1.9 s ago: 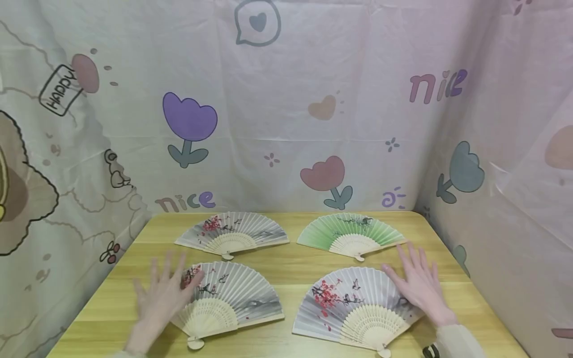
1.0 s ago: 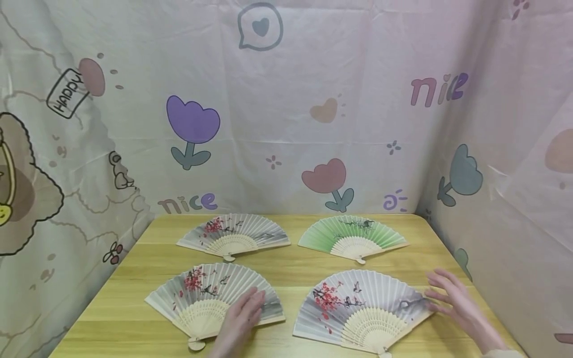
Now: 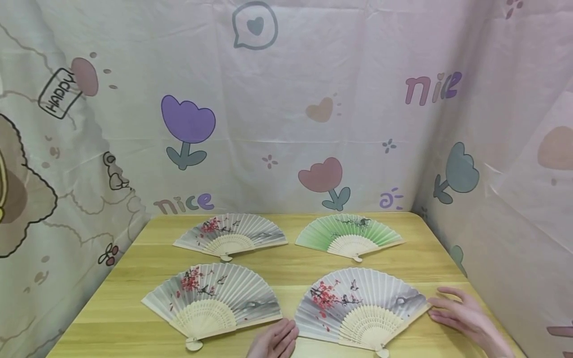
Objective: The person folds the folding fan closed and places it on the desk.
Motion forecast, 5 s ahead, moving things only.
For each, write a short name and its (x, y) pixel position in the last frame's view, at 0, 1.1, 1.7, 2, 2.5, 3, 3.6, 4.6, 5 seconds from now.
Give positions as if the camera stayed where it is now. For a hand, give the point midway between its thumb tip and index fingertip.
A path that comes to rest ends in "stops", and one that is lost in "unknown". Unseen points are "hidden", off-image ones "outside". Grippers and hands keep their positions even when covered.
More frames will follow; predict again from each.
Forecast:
grey folding fan with red blossoms: (363, 306) (361, 318) (363, 313) (363, 310) (359, 299) (354, 291) (346, 278) (319, 262) (305, 270)
left hand: (284, 326) (284, 326) (287, 332) (291, 330) (291, 326) (284, 318) (281, 308) (273, 283) (276, 277)
right hand: (435, 300) (416, 308) (421, 298) (423, 296) (423, 290) (421, 285) (393, 280) (341, 282) (322, 296)

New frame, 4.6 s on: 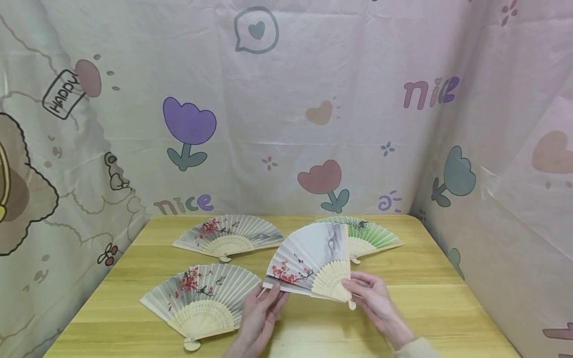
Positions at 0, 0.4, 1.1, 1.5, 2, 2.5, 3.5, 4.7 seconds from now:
grey folding fan with red blossoms: (317, 263) (303, 270) (299, 284) (299, 288) (299, 293) (300, 293) (300, 293) (332, 300)
left hand: (271, 283) (274, 277) (276, 271) (280, 270) (284, 268) (285, 266) (290, 269) (321, 277)
right hand: (339, 283) (320, 297) (305, 313) (303, 317) (302, 316) (301, 317) (301, 315) (335, 321)

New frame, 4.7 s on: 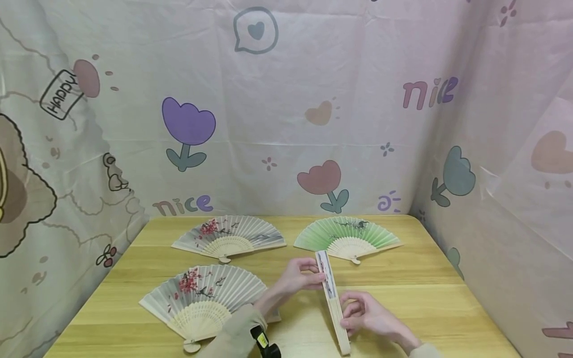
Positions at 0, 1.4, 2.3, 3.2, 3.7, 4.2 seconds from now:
grey folding fan with red blossoms: (332, 300) (350, 305) stops
left hand: (321, 278) (335, 283) (331, 283) (324, 267) (320, 258) (318, 255)
right hand: (335, 322) (352, 325) (352, 322) (358, 274) (368, 258) (365, 254)

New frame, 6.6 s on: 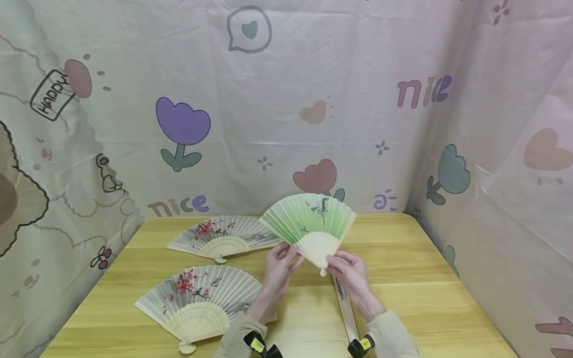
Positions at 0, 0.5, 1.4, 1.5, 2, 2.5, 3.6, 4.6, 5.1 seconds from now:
green folding fan: (311, 229) (308, 234) (305, 253) (305, 256) (305, 266) (304, 270) (302, 277) (305, 282) (305, 283)
left hand: (291, 246) (290, 250) (290, 255) (291, 255) (290, 253) (290, 253) (295, 258) (301, 262) (300, 264)
right hand: (323, 258) (316, 269) (309, 291) (309, 295) (307, 304) (304, 308) (304, 315) (306, 320) (306, 321)

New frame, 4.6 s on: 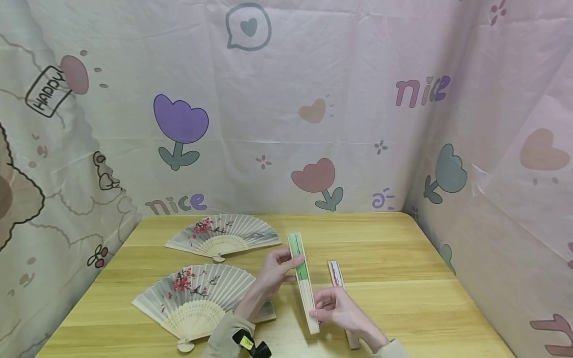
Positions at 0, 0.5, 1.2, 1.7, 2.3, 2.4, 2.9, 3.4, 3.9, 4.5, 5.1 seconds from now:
green folding fan: (304, 280) (303, 281) (305, 283) (305, 285) (307, 286) (307, 286) (310, 288) (315, 289) (315, 291) (319, 295) (318, 300)
left hand: (299, 261) (299, 262) (298, 259) (295, 257) (299, 260) (299, 260) (301, 263) (304, 273) (308, 269) (308, 275) (309, 282)
right hand: (304, 319) (304, 319) (308, 322) (309, 323) (312, 324) (312, 323) (315, 325) (318, 324) (319, 329) stops

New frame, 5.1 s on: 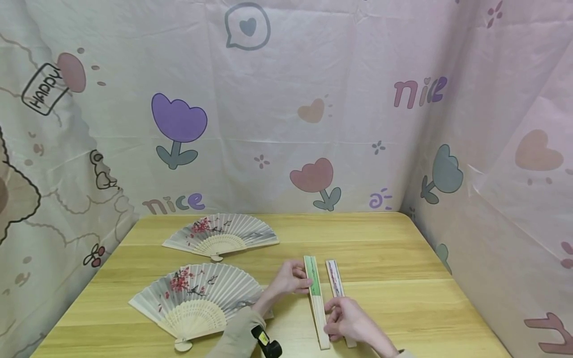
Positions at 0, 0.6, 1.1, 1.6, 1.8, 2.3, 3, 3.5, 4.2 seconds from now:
left hand: (307, 281) (303, 284) (292, 279) (269, 270) (252, 269) (197, 275) (141, 286) (136, 297) (133, 302)
right hand: (320, 327) (319, 327) (312, 314) (295, 304) (286, 309) (263, 320) (241, 323) (234, 321) (237, 316)

